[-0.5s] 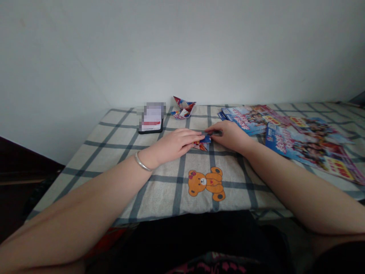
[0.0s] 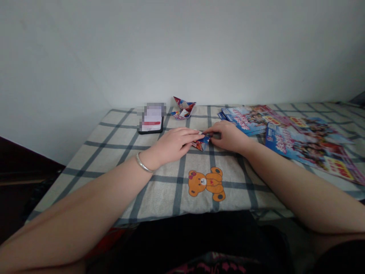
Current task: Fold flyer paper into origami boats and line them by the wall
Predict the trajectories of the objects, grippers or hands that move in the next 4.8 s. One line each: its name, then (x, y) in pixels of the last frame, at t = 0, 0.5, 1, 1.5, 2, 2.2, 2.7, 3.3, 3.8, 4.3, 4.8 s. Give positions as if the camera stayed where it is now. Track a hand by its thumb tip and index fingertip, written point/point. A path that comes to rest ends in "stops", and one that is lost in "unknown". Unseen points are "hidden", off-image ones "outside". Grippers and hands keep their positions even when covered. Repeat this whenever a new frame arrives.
left hand: (192, 143)/(205, 137) (191, 140)/(198, 131) (185, 138)/(195, 127) (186, 139)/(196, 131) (195, 141)/(196, 132) (194, 141)/(195, 132) (196, 146)/(196, 132) (196, 147)/(194, 130) (196, 144)/(194, 130) (194, 150)/(188, 139) (194, 152)/(185, 142)
right hand: (211, 138)/(202, 135) (208, 140)/(206, 140) (207, 140)/(206, 142) (205, 141)/(204, 144) (206, 139)/(203, 140) (204, 142)/(203, 143) (205, 145)/(201, 147) (199, 142)/(195, 138) (199, 142)/(195, 133) (199, 145)/(195, 134) (207, 143)/(207, 141)

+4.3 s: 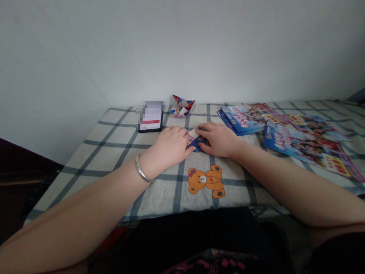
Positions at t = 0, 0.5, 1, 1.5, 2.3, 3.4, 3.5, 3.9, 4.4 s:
left hand: (194, 148)/(188, 138) (194, 150)/(185, 140) (192, 148)/(185, 140) (195, 152)/(194, 142) (195, 145)/(191, 145) (193, 141)/(189, 142) (192, 141)/(188, 142) (194, 141)/(186, 144) (193, 142)/(189, 143)
right hand: (198, 143)/(195, 132) (206, 142)/(206, 139) (204, 144)/(204, 140) (203, 146)/(203, 144) (202, 145)/(201, 144) (204, 139)/(203, 142) (204, 138)/(203, 142) (205, 138)/(205, 143) (206, 136)/(206, 141)

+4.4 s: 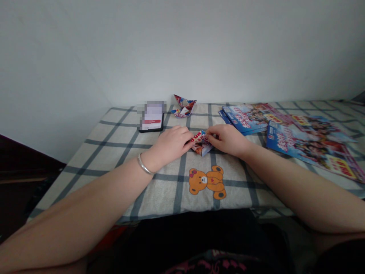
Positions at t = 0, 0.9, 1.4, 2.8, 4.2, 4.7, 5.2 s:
left hand: (194, 142)/(190, 143) (193, 138)/(189, 141) (192, 139)/(188, 142) (193, 139)/(195, 139) (198, 143)/(200, 139) stops
right hand: (207, 136)/(207, 142) (205, 137)/(204, 136) (209, 138)/(216, 142) (203, 135)/(204, 135) (204, 136)/(201, 134) (207, 137)/(205, 137) (211, 139)/(207, 139)

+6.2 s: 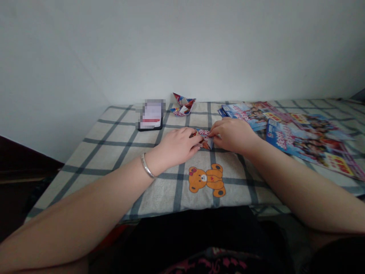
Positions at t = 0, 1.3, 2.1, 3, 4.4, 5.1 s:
partly folded colorful flyer paper: (204, 139) (205, 139) (204, 135) (201, 134) (196, 142) (198, 135)
left hand: (199, 146)/(199, 140) (198, 145)/(201, 139) (199, 149)/(201, 134) (195, 147)/(191, 142) (193, 145)/(194, 133) (190, 130)/(191, 130)
right hand: (215, 135)/(210, 137) (220, 134)/(214, 135) (210, 135)/(207, 136) (206, 140)/(207, 132) (201, 148)/(198, 129) (207, 132)/(208, 135)

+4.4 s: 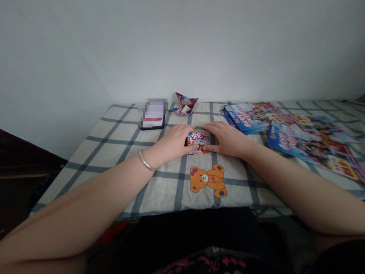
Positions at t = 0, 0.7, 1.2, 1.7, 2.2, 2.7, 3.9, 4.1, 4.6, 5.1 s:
partly folded colorful flyer paper: (198, 142) (199, 135) (199, 136) (199, 139) (201, 138) stops
left hand: (195, 145)/(195, 133) (192, 130)/(193, 130) (189, 134)/(193, 136) (193, 141)/(197, 141) (198, 146)/(196, 144) (198, 147)/(193, 143) (194, 143)/(193, 142) (194, 142)/(194, 142) (194, 141)/(191, 142) (194, 140)/(191, 142)
right hand: (202, 148)/(200, 129) (208, 132)/(210, 135) (207, 140)/(207, 141) (206, 144)/(205, 144) (206, 145)/(204, 142) (209, 143)/(200, 131) (208, 141)/(201, 139) (208, 142)/(202, 142) (209, 143)/(203, 144) (208, 140)/(208, 142)

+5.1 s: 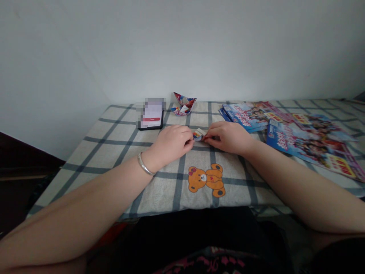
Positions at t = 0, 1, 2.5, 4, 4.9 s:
left hand: (193, 140)/(189, 142) (191, 139)/(187, 139) (193, 138)/(192, 139) (193, 139)/(194, 135) (195, 138)/(197, 138)
right hand: (206, 140)/(207, 141) (206, 135)/(211, 138) (203, 134)/(206, 135) stops

